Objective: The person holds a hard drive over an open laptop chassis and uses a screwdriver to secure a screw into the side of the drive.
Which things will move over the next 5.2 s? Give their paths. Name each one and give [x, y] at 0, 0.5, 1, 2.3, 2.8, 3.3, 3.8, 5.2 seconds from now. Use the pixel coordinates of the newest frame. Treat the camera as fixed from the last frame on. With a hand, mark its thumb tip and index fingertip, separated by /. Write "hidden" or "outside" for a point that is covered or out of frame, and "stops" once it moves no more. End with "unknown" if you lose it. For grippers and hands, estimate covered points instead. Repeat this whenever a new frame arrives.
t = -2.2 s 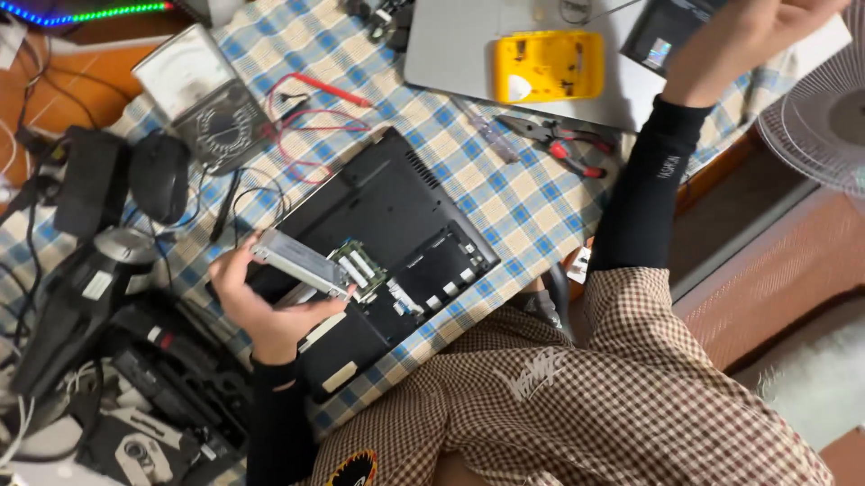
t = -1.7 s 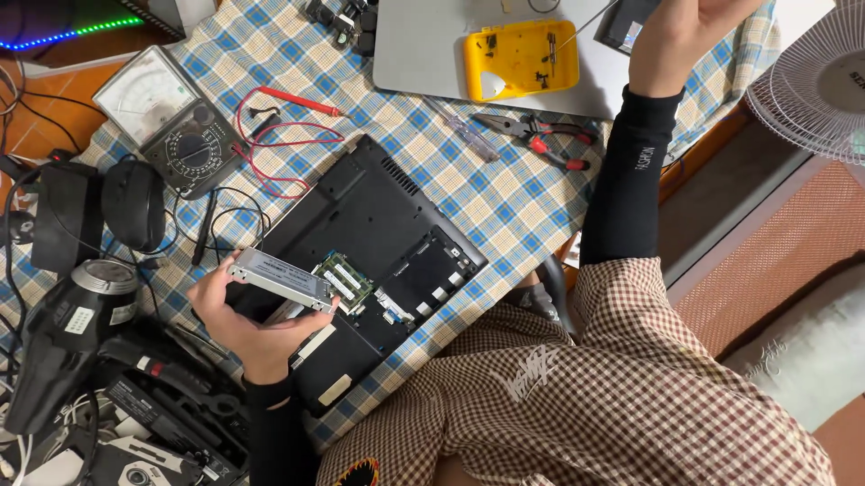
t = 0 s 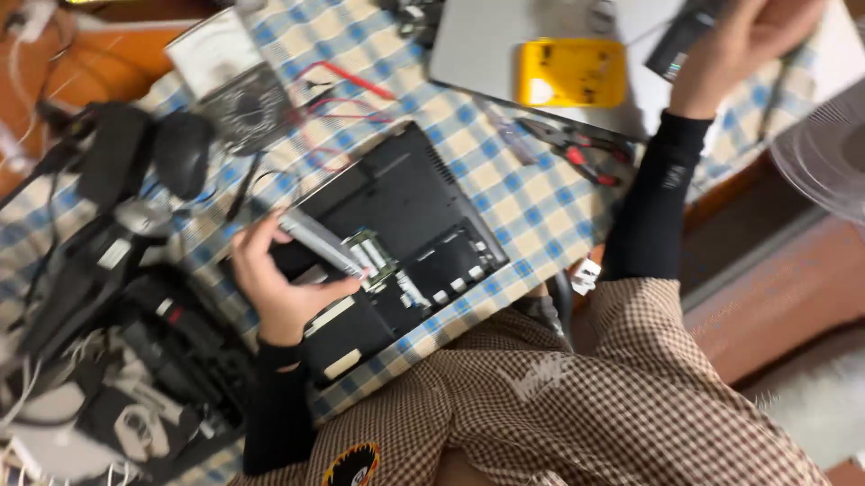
silver and black hard drive: [322, 243] [317, 242] [318, 245] [326, 251] [317, 242] [303, 241] [303, 243] [327, 245]
red and yellow screwdriver: [658, 26] [651, 28] [644, 31] hidden hidden outside [422, 8] [316, 108]
tiny screw: hidden hidden hidden hidden hidden [418, 89] [334, 170] [276, 256]
left hand: [361, 267]/[281, 212] [358, 267]/[274, 214] [360, 268]/[273, 217] [360, 276]/[273, 226] [358, 266]/[268, 215] [348, 266]/[249, 218] [349, 267]/[250, 218] [365, 270]/[272, 218]

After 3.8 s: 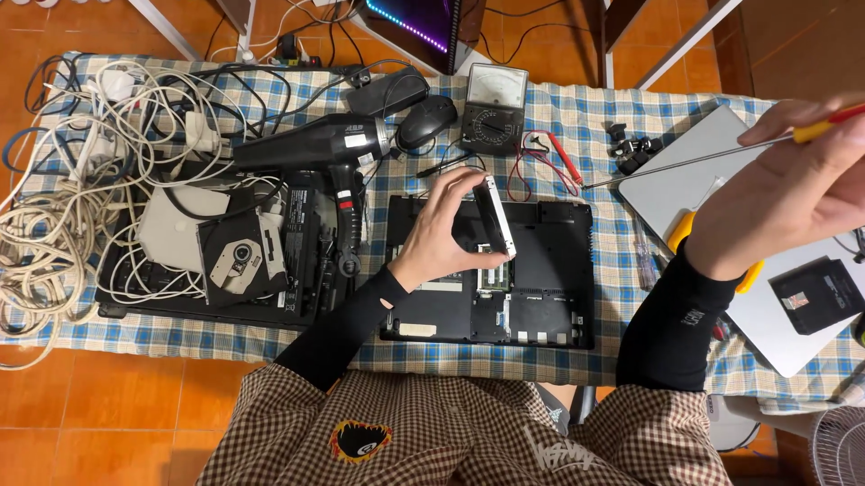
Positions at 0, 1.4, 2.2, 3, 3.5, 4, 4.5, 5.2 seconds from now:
silver and black hard drive: [495, 217] [502, 232] [504, 234] [502, 232] [502, 231] [503, 232] [501, 224] [500, 223]
red and yellow screwdriver: [764, 143] [698, 143] [679, 139] [675, 138] [677, 140] [676, 137] [671, 139] [667, 142]
tiny screw: [584, 188] [552, 203] [542, 200] stops
right hand: [860, 129]/[806, 120] [787, 116]/[788, 95] [770, 118]/[782, 97] [763, 115]/[785, 97] [757, 115]/[789, 93] [752, 114]/[790, 91] [746, 113]/[790, 92] [738, 117]/[792, 93]

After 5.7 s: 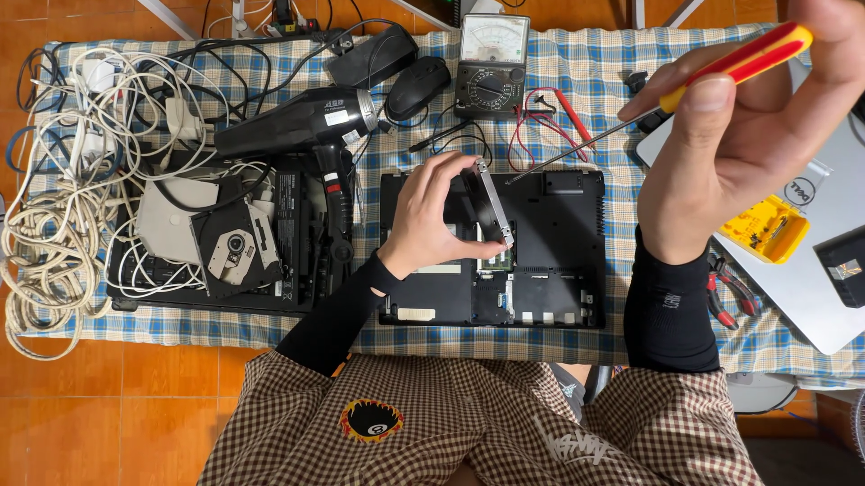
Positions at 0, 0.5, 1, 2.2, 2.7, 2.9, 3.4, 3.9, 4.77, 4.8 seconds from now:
red and yellow screwdriver: [655, 109] [660, 105] [619, 95] [571, 121] [571, 118] [573, 115] [571, 122] stops
tiny screw: [508, 182] [508, 176] [497, 164] [487, 169] stops
right hand: [743, 75]/[824, 41] [723, 74]/[810, 35] [657, 75]/[732, 32] [576, 101]/[651, 58] [589, 100]/[633, 48] [600, 98]/[638, 51] [587, 103]/[632, 53] [583, 110]/[625, 62] [591, 110]/[622, 60] [594, 111]/[623, 58]

